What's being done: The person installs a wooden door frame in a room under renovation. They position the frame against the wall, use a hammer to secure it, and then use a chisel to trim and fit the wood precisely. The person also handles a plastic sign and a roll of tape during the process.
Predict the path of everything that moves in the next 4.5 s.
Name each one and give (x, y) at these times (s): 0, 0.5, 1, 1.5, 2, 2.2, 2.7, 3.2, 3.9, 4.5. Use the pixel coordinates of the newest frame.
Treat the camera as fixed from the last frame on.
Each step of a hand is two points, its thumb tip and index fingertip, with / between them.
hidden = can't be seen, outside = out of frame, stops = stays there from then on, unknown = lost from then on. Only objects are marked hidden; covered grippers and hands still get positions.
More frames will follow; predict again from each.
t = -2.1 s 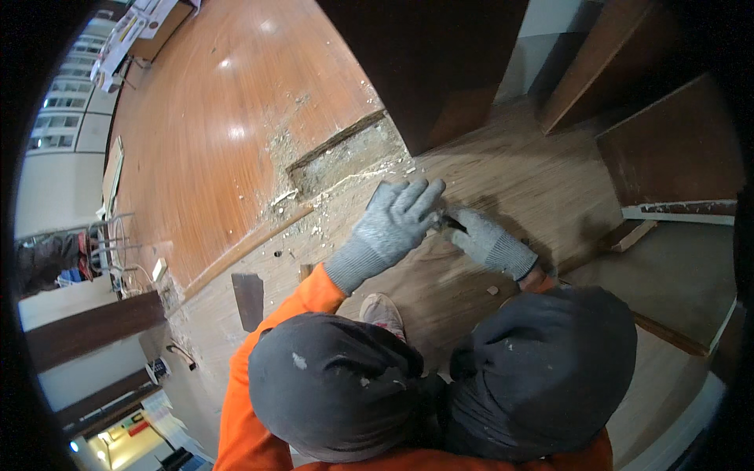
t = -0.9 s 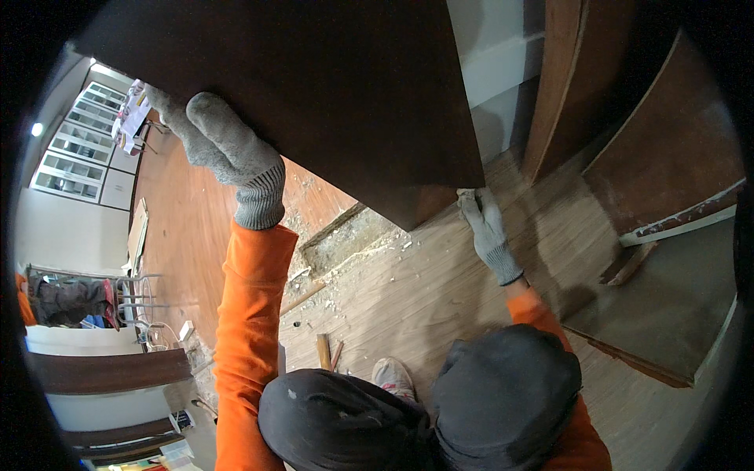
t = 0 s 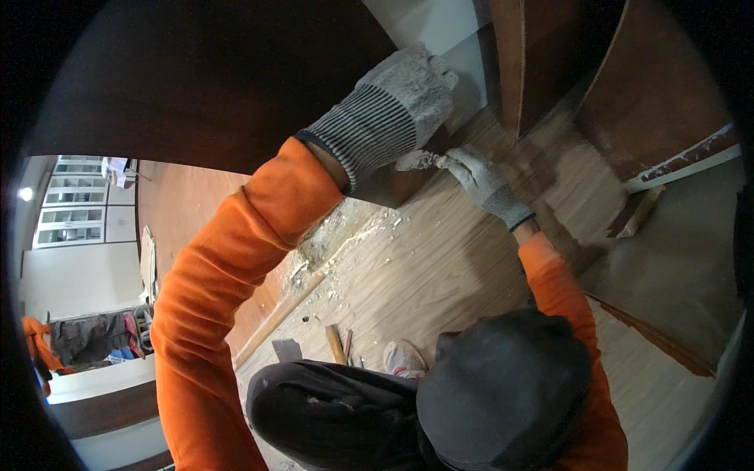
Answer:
paint-stained metal scraper: (434, 160) (428, 153) (415, 160) (423, 172) (415, 195) (434, 178) (417, 169) (413, 158) (386, 226) (414, 165)
left hand: (434, 104)/(435, 86) (435, 101)/(437, 84) (429, 101)/(431, 89) (439, 106)/(441, 91) (432, 100)/(425, 94) (435, 103)/(429, 89) (449, 106)/(441, 99) (437, 104)/(432, 100) (443, 98)/(437, 96) (426, 126)/(431, 104)
right hand: (450, 165)/(449, 156) (433, 158)/(434, 150) (442, 174)/(425, 163) (438, 177)/(435, 164) (434, 201)/(437, 190) (454, 184)/(454, 175) (436, 173)/(435, 164) (428, 166)/(431, 154) (409, 225)/(403, 214) (429, 172)/(432, 163)

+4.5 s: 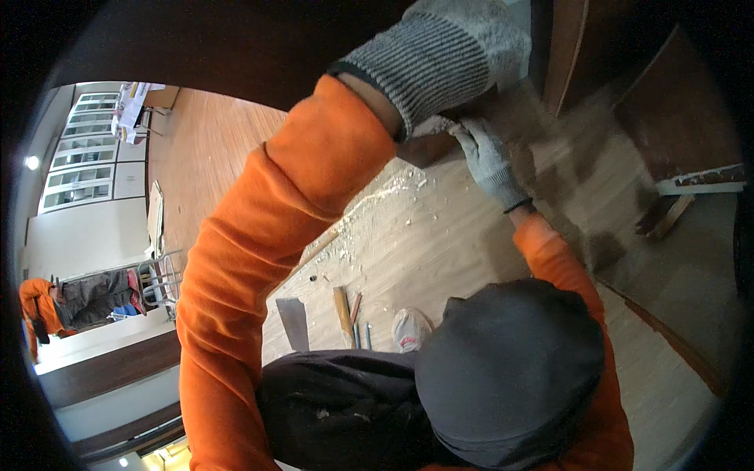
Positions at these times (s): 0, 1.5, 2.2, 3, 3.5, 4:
paint-stained metal scraper: (444, 125) (460, 148) (453, 163) (442, 157) (458, 180) (433, 164)
left hand: (474, 77)/(481, 55) (474, 66)/(483, 49) (511, 75)/(507, 60) (493, 65)/(490, 57) (487, 68)/(485, 61) (485, 71)/(479, 66)
right hand: (460, 134)/(463, 125) (475, 163)/(476, 152) (471, 168)/(467, 158) (468, 151)/(463, 142) (475, 189)/(476, 182) (452, 170)/(444, 163)

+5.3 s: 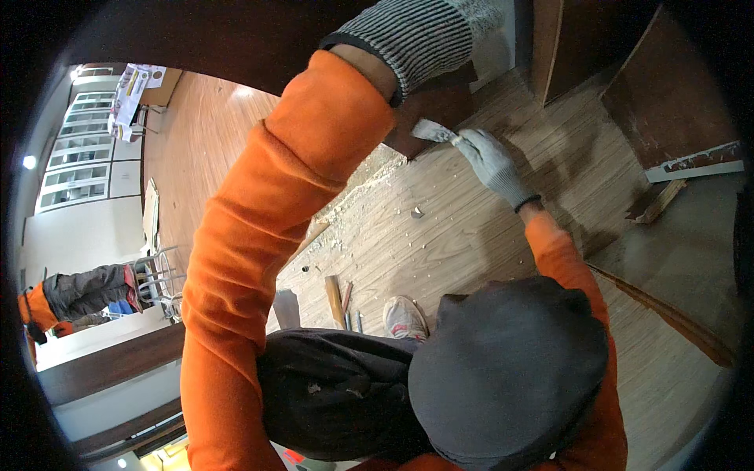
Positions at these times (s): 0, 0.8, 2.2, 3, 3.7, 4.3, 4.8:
paint-stained metal scraper: (449, 137) (425, 151) (410, 116) (408, 106) hidden hidden outside
left hand: (459, 48)/(457, 32) (470, 38)/(469, 31) (477, 25)/(490, 8) (463, 41)/(471, 12) (493, 48)/(491, 33) (487, 47)/(501, 42) (464, 53)/(469, 38)
right hand: (459, 143)/(460, 135) (434, 161)/(434, 155) (425, 129)/(424, 123) (419, 116)/(415, 112) (475, 113)/(476, 101) (490, 50)/(478, 33) outside

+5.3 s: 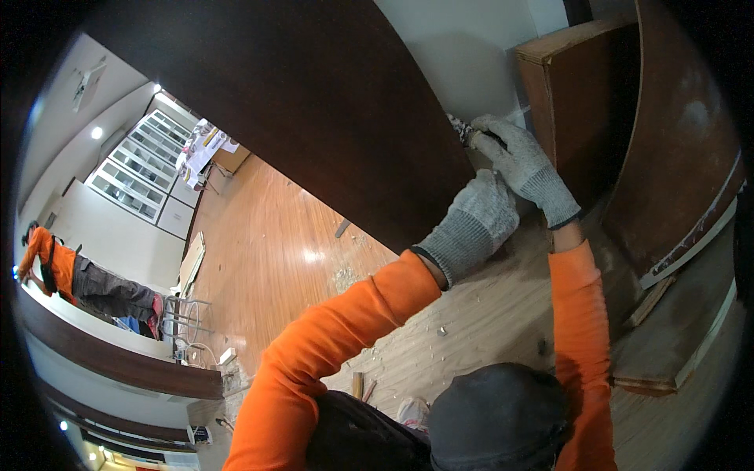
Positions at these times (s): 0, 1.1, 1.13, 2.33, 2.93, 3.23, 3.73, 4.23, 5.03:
paint-stained metal scraper: (469, 134) (496, 242) (498, 244) (465, 243) (452, 246) (450, 255) (388, 271) (494, 244) (452, 218)
large dark brown laminate piece: (445, 171) (397, 341) (391, 343) (338, 359) (343, 375) stops
left hand: (497, 220)/(496, 207) (375, 334)/(380, 323) (368, 334)/(373, 322) (354, 371)/(348, 361) (311, 173)/(271, 163) (314, 175)/(278, 166) (318, 175)/(279, 165) (374, 185)/(316, 165) (357, 197)/(311, 179)
right hand: (476, 139)/(475, 124) (506, 244)/(507, 241) (508, 248)/(509, 245) (466, 251)/(468, 246) (454, 252)/(457, 244) (454, 263)/(457, 262) (397, 279)/(398, 267) (490, 261)/(508, 239) (446, 235)/(449, 220)

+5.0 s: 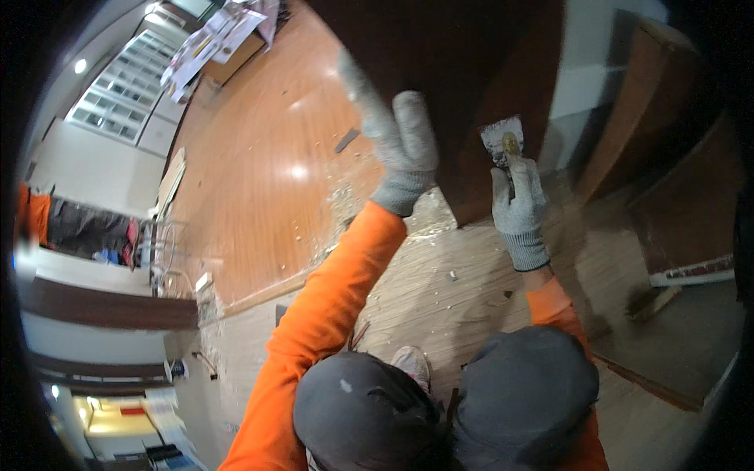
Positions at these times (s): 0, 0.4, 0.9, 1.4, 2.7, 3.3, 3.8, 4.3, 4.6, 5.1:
paint-stained metal scraper: (508, 153) (504, 130) (514, 127) (538, 108) (573, 22) (574, 49) (566, 10) (546, 49) (539, 59) (577, 69)
narrow brown laminate shard: hidden hidden hidden (473, 62) (402, 195) (316, 282) (310, 295) stops
left hand: (412, 95)/(344, 61) (396, 94)/(331, 67) (404, 94)/(336, 68) (477, 109)/(512, 80) (390, 226)/(386, 209) (295, 270)/(297, 272) (320, 146)/(264, 102) unknown
right hand: (495, 171)/(505, 155) (487, 150)/(500, 120) (497, 146)/(532, 88) (538, 135)/(553, 101) (573, 43)/(591, 17) (584, 78)/(589, 65) (573, 33)/(583, 26) (579, 68)/(570, 65) (566, 61)/(565, 61) (608, 99)/(610, 98)

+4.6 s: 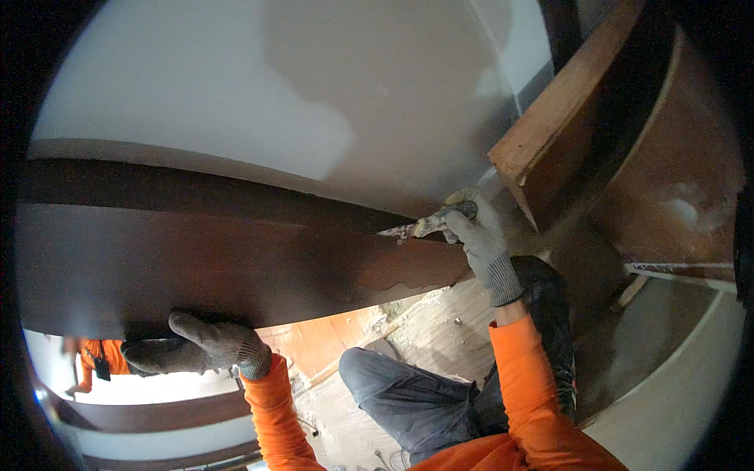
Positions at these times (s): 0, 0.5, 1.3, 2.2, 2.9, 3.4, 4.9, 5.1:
paint-stained metal scraper: (424, 226) (431, 261) (415, 215) (438, 221) (424, 266) (432, 287) (391, 247) (406, 237)
small brown laminate chip: hidden hidden hidden hidden hidden hidden (382, 415) (407, 420)
left hand: (166, 308)/(131, 345) (160, 324)/(136, 335) (170, 316)/(128, 327) (190, 283)/(138, 316) (186, 288)/(137, 323) (370, 325)/(350, 297) (379, 412)/(388, 409) (398, 419)/(408, 420)
right hand: (443, 213)/(448, 201) (456, 269)/(470, 248) (437, 205)/(438, 197) (447, 231)/(445, 214) (426, 266)/(424, 267) (438, 294)/(438, 295) (397, 260)/(390, 262) (412, 253)/(405, 257)

